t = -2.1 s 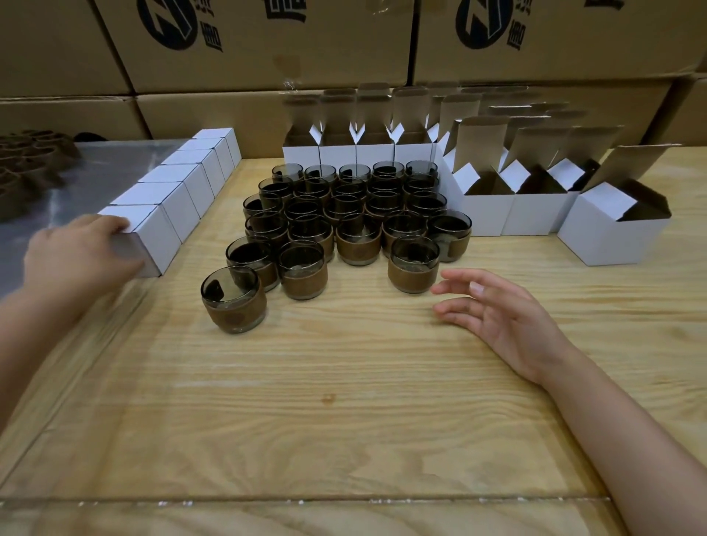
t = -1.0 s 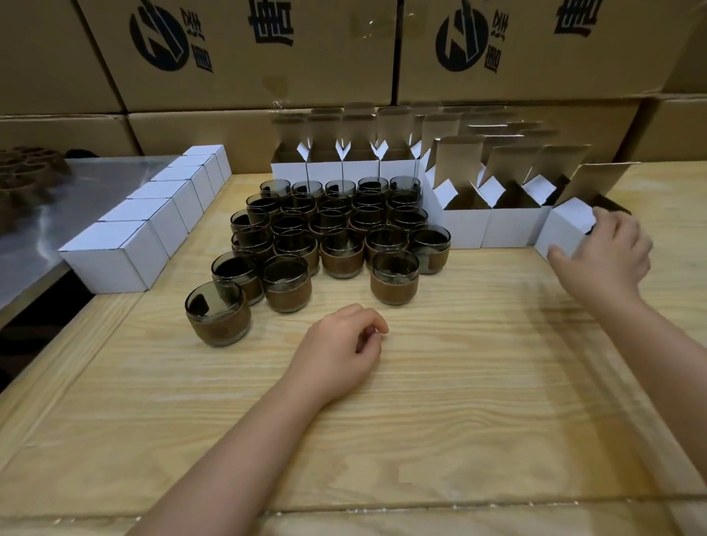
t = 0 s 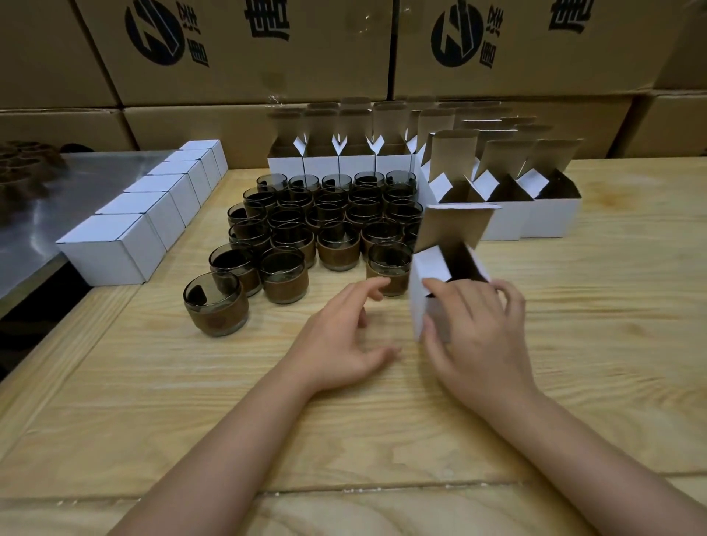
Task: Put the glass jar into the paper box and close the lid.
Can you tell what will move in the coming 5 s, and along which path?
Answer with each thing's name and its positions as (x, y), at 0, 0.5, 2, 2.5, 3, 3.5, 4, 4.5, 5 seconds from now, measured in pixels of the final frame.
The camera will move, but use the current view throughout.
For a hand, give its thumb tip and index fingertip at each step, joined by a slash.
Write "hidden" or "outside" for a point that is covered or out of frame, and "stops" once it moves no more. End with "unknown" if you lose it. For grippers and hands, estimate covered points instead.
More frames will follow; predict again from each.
white paper box: (447, 287) (390, 309) stops
glass jar with brown sleeve: (425, 240) (425, 240) (440, 261) (463, 252) (415, 246) (381, 277) (382, 291) stops
left hand: (403, 349)/(396, 277) (406, 350)/(387, 256) (392, 345)/(351, 275) (393, 344)/(349, 273) (395, 343)/(348, 271) (395, 342)/(348, 271) (398, 343)/(349, 270) (393, 340)/(349, 271) (396, 341)/(347, 256)
right hand: (434, 315)/(431, 284) (423, 299)/(412, 278) (436, 274)/(435, 262) (437, 234)/(464, 220) (375, 210)/(412, 205) (344, 262)/(387, 242) (349, 265)/(381, 267) (459, 254)/(441, 238) (409, 273)/(409, 244)

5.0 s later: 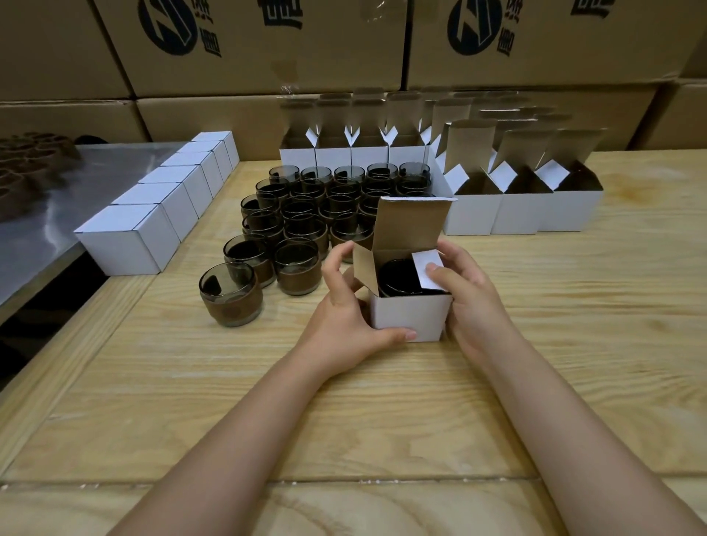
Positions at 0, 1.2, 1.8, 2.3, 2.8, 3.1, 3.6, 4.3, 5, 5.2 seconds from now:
white paper box: (409, 301) (407, 297) (411, 295) (413, 295) (412, 294) (412, 294) (351, 323) (124, 312) (103, 272) (102, 274)
left hand: (411, 334)/(363, 247) (405, 323)/(396, 252) (394, 298)/(390, 257) (384, 280)/(390, 260) (388, 284)/(395, 276) (388, 286)/(396, 273) (390, 309)/(340, 319) (127, 296)/(103, 313) (115, 249)/(90, 269) (111, 203)/(98, 216)
right hand: (425, 265)/(425, 236) (418, 285)/(424, 258) (416, 290)/(424, 262) (416, 288)/(424, 259) (436, 273)/(425, 274) (436, 273)/(425, 271) (450, 261)/(423, 259) (439, 270)/(416, 270) stops

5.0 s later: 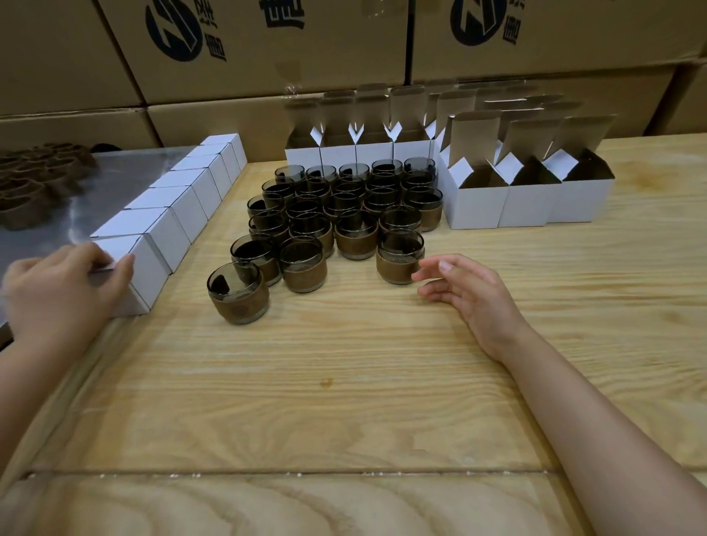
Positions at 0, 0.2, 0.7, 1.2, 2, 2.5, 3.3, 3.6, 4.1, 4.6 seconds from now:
white paper box: (476, 196) (476, 196) (476, 196) (476, 196) (476, 196) (471, 194) (411, 302) (387, 302) (384, 304) (380, 299)
left hand: (128, 251)/(105, 271) (122, 207)/(111, 221) (398, 284)/(383, 314) (148, 255)/(73, 260) (218, 235)/(199, 210) (333, 265)/(340, 260) (390, 312)/(383, 242) (395, 314)/(388, 255) (359, 288)/(362, 260) (367, 285)/(356, 243)
right hand: (439, 266)/(419, 266) (439, 264)/(420, 265) (438, 265)/(421, 265) (440, 263)/(422, 264) (480, 208)/(490, 167) (490, 202)/(488, 193) (397, 305)/(407, 310) (401, 271)/(386, 277) (441, 278)/(402, 240) (445, 262)/(442, 208)

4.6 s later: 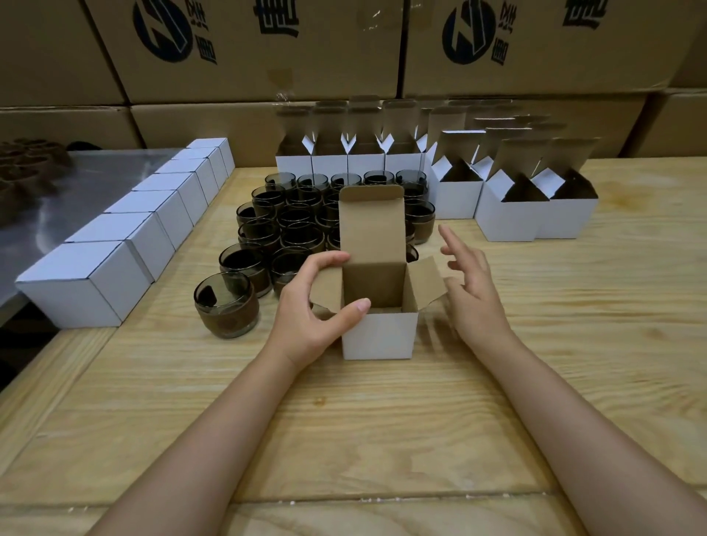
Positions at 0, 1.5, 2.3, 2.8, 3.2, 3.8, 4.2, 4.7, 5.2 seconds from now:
white paper box: (379, 316) (381, 308) (383, 314) (383, 313) (383, 312) (386, 307) stops
glass jar with brown sleeve: (410, 255) (468, 223) (379, 284) (378, 288) (378, 288) hidden hidden hidden hidden
left hand: (365, 300)/(352, 256) (379, 304)/(342, 243) (377, 310)/(346, 245) (378, 308)/(347, 244) (379, 307)/(344, 238) (379, 298)/(371, 268) (382, 305)/(343, 274) (379, 301)/(344, 274) (374, 298)/(352, 267)
right hand: (440, 276)/(438, 222) (469, 211)/(483, 216) (368, 296)/(360, 276) (407, 206)/(392, 201) (403, 272)/(404, 250) (404, 275)/(410, 241) (404, 289)/(408, 261) (400, 288)/(399, 275) (406, 294)/(404, 282)

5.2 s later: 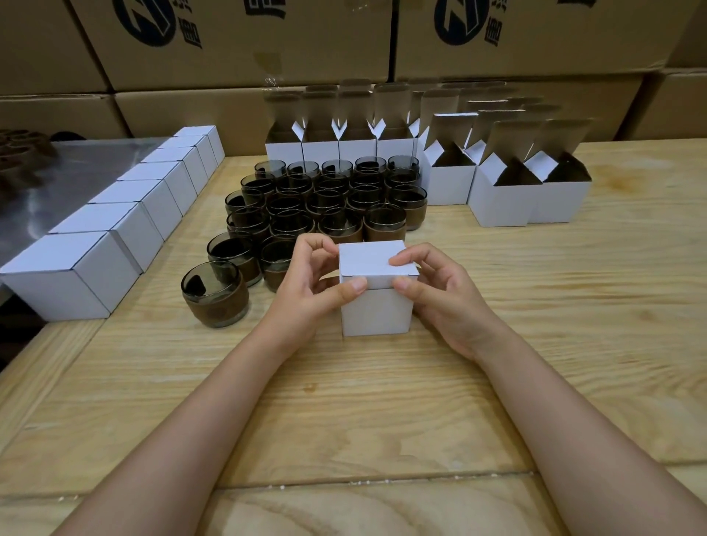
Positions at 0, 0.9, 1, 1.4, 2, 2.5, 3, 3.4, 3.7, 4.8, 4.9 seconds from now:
white paper box: (377, 288) (355, 306) (330, 323) (114, 360) (22, 326) (30, 325) stops
white paper box: (504, 193) (504, 193) (504, 193) (504, 193) (504, 193) (504, 193) (504, 193) (504, 193) (498, 195) (397, 276) (397, 277)
left hand: (362, 284)/(341, 253) (400, 313)/(350, 308) (366, 330)/(325, 325) (119, 361)/(86, 354) (33, 340)/(19, 297) (328, 290)/(337, 277) (373, 292)/(382, 289) (377, 292)/(384, 290) (376, 291)/(384, 289) (413, 298)/(382, 224) (415, 300)/(375, 224)
right hand: (395, 279)/(393, 268) (405, 263)/(393, 244) (409, 261)/(396, 246) (415, 260)/(394, 251) (419, 260)/(392, 254) (418, 259)/(392, 253) (421, 250)/(412, 240) (511, 202)/(520, 169) (514, 190)/(505, 188) (410, 243)/(398, 236) (426, 238)/(412, 232)

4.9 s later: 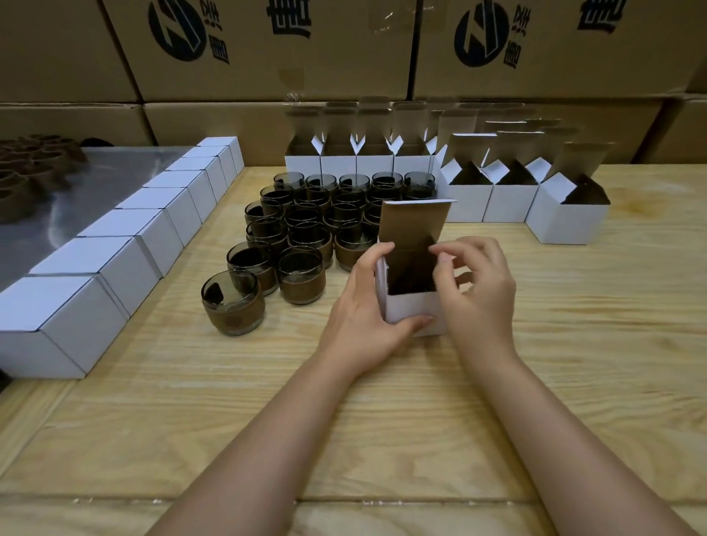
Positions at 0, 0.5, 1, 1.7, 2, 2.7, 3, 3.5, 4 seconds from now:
white paper box: (418, 295) (427, 301) (425, 307) (422, 317) (420, 318) (432, 312) stops
glass jar with brown sleeve: (302, 275) (302, 275) (302, 275) (302, 275) (309, 287) (363, 217) (431, 257) (424, 286) (423, 287)
left hand: (431, 317)/(394, 241) (419, 319)/(374, 274) (416, 323)/(398, 256) (424, 322)/(396, 259) (421, 324)/(393, 267) (424, 325)/(402, 254) stops
right hand: (444, 256)/(430, 249) (473, 281)/(442, 248) (465, 282)/(430, 245) (321, 263)/(306, 253) (303, 288)/(311, 287) (348, 190)/(330, 172) (414, 244)/(396, 226) (405, 302)/(407, 271) (517, 204)/(506, 197)

